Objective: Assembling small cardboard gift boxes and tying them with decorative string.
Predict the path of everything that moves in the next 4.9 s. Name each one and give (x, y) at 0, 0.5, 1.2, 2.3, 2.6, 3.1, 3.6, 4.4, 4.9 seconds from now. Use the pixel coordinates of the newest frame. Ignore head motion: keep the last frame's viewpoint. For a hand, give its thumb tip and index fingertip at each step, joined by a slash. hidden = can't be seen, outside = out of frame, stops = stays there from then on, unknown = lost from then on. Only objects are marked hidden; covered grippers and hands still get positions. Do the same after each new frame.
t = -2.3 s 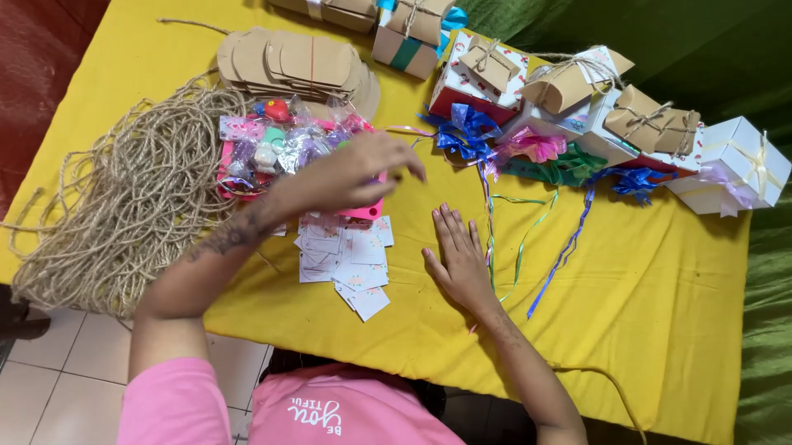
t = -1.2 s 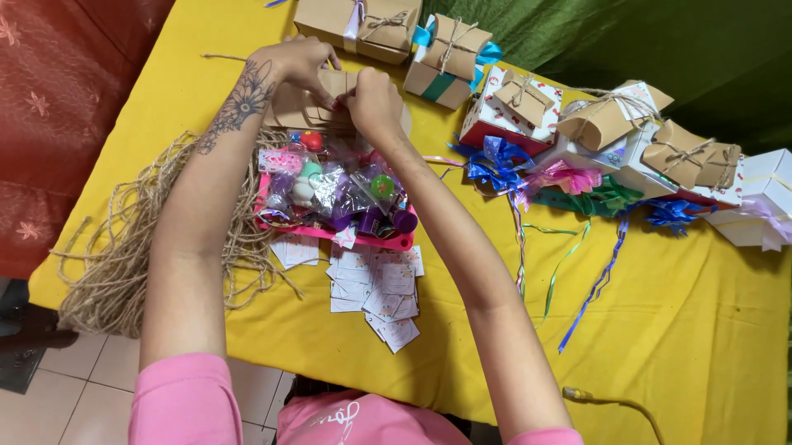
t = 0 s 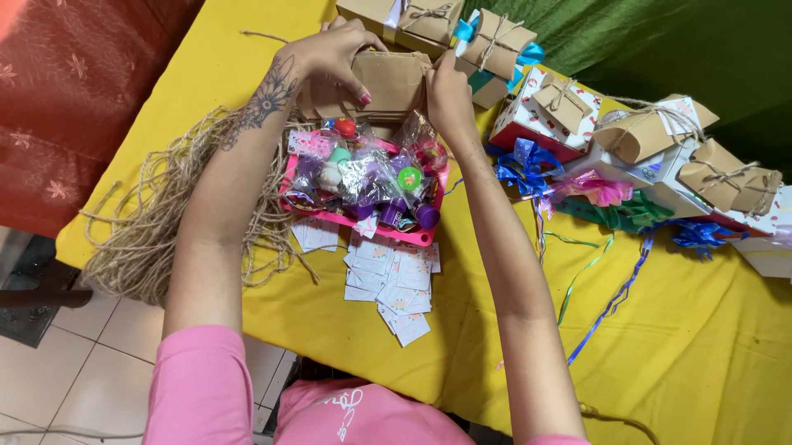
kraft cardboard pillow box: hidden hidden hidden (392, 72) (392, 72) (376, 61) (483, 133) (518, 234) (502, 239)
thin red rubber band: hidden hidden hidden (208, 323) (184, 373) hidden hidden hidden hidden
left hand: (367, 105)/(385, 50) (363, 111)/(386, 61) (384, 62)/(401, 39) (201, 320)/(194, 318) (172, 366)/(173, 367) (240, 331)/(256, 325) (445, 137)/(437, 104) (505, 249)/(515, 209) (492, 257)/(494, 198)
right hand: (435, 67)/(435, 75) (446, 56)/(447, 82) (418, 119)/(419, 120) (441, 168)/(447, 160) (442, 119)/(443, 120) (380, 96)/(393, 91) (517, 143)/(520, 114) (473, 256)/(514, 217) (482, 265)/(516, 246)

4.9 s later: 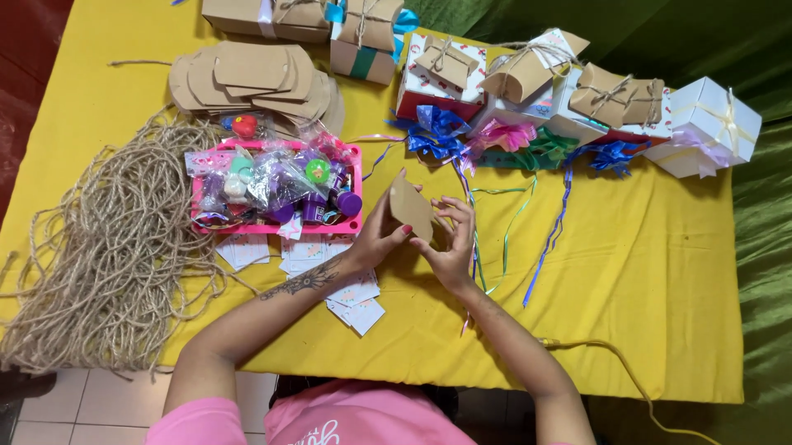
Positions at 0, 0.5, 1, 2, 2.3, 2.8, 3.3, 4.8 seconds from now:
kraft cardboard pillow box: (411, 209) (409, 212) (404, 208) (403, 199) (400, 198) (421, 197) (431, 196) (415, 202)
left hand: (412, 228)/(403, 172) (409, 238)/(394, 184) (401, 231)/(392, 178) (393, 200)/(402, 180) (391, 200)/(395, 178) (405, 202)/(411, 180) (415, 209)/(416, 182) (399, 198)/(420, 207)
right hand: (410, 240)/(438, 212) (417, 238)/(444, 215) (429, 227)/(436, 212) (400, 241)/(399, 213) (427, 236)/(412, 243) (446, 216)/(450, 191) (413, 225)/(451, 182) (431, 226)/(433, 193)

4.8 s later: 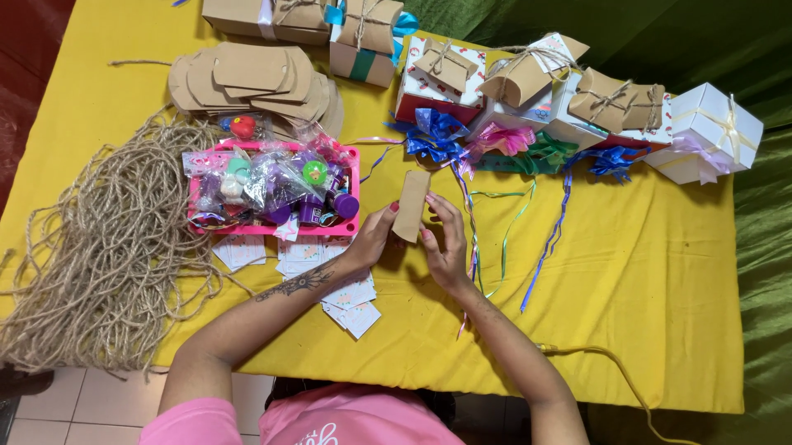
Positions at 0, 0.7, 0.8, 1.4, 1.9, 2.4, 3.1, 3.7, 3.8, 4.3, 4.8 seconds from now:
kraft cardboard pillow box: (411, 205) (410, 200) (408, 197) (423, 227) (434, 212) (425, 210) (418, 216) (420, 222) (419, 224) (420, 224) (425, 228)
left hand: (396, 200)/(417, 210) (390, 203)/(393, 172) (398, 206)/(389, 174) (405, 233)/(434, 224) (426, 245)/(432, 196) (426, 247)/(422, 188) (417, 248)/(424, 189) (395, 247)/(431, 210) (394, 245)/(433, 211) (415, 232)/(435, 221) (419, 224)/(436, 213)
right hand: (427, 229)/(430, 196) (419, 227)/(429, 194) (425, 224)/(429, 196) (442, 232)/(430, 199) (430, 234)/(460, 196) (423, 234)/(447, 203) (413, 238)/(427, 211) (421, 235)/(438, 209) (422, 234)/(440, 210) (424, 235)/(440, 219) (430, 232)/(446, 212)

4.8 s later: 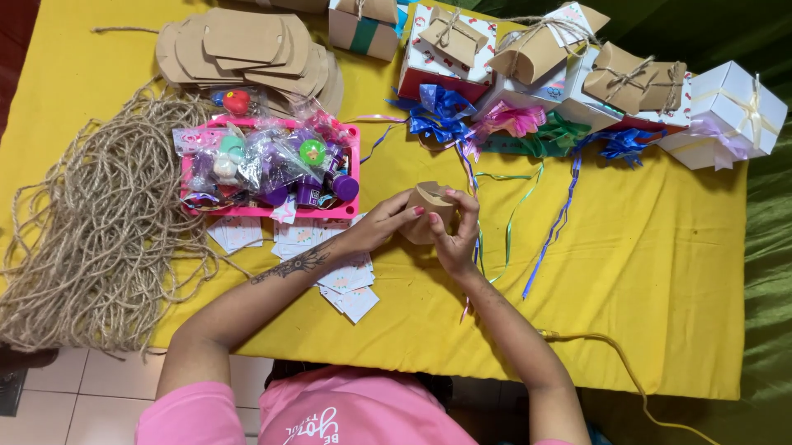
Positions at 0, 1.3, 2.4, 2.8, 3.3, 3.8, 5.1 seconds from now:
kraft cardboard pillow box: (427, 211) (422, 205) (411, 216) (409, 215) (405, 215) (423, 202) (434, 203)
left hand: (420, 208)/(439, 196) (420, 201)/(425, 177) (418, 202)/(423, 190) (411, 193)/(414, 187) (404, 189)/(414, 184) (422, 239)/(419, 171) (427, 230)/(423, 170)
right hand: (432, 215)/(449, 195) (421, 211)/(438, 181) (423, 209)/(435, 192) (390, 242)/(423, 184) (386, 249)/(423, 189) (421, 241)/(435, 182) (460, 209)/(428, 184)

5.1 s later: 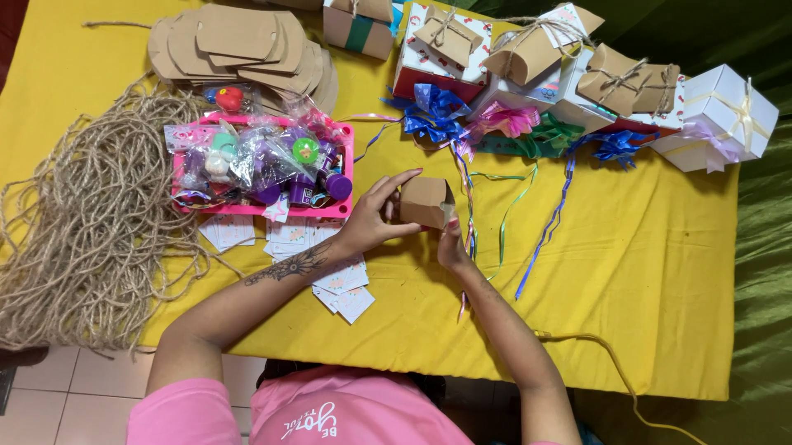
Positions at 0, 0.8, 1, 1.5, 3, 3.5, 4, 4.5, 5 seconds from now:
kraft cardboard pillow box: (426, 203) (419, 196) (419, 193) (420, 193) (398, 180) (403, 182) (409, 187) (418, 184) (426, 195)
left hand: (419, 230)/(415, 170) (409, 220)/(412, 167) (413, 221)/(414, 166) (417, 223)/(416, 166) (396, 196)/(413, 199) (398, 195)/(418, 201) (407, 207)/(421, 190) (416, 216)/(408, 167) (421, 224)/(416, 176)
right hand: (452, 209)/(421, 184) (405, 217)/(424, 174) (401, 217)/(423, 171) (402, 214)/(423, 169) (409, 216)/(420, 174) (404, 215)/(419, 173) (410, 215)/(423, 175) (433, 207)/(429, 177) (422, 204)/(419, 185)

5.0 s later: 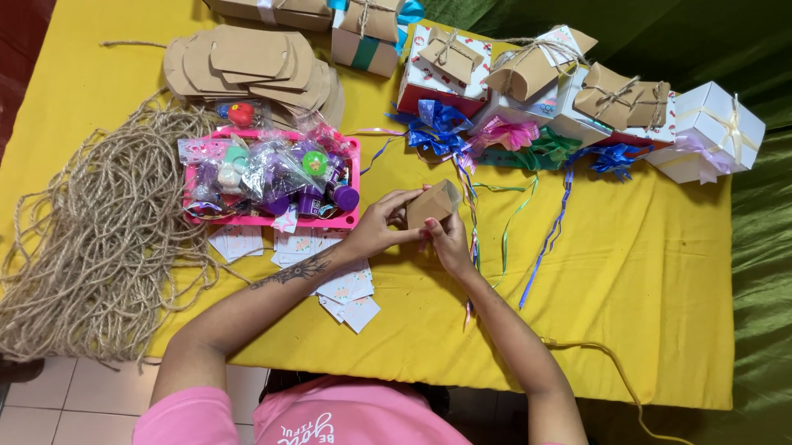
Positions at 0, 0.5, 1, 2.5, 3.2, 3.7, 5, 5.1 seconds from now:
kraft cardboard pillow box: (433, 205) (435, 192) (427, 188) (429, 184) (426, 182) (414, 195) (412, 194) (409, 190)
left hand: (428, 233)/(423, 187) (409, 203)/(420, 188) (422, 215)/(416, 176) (412, 200)/(416, 177) (414, 200)/(420, 181) (404, 205)/(415, 184) (409, 202)/(415, 180) (404, 197)/(412, 177)
right hand: (429, 213)/(426, 196) (448, 202)/(453, 184) (411, 224)/(425, 187) (431, 208)/(457, 175) (426, 209)/(451, 177) (431, 214)/(431, 183) (422, 219)/(424, 191) (419, 219)/(423, 190)

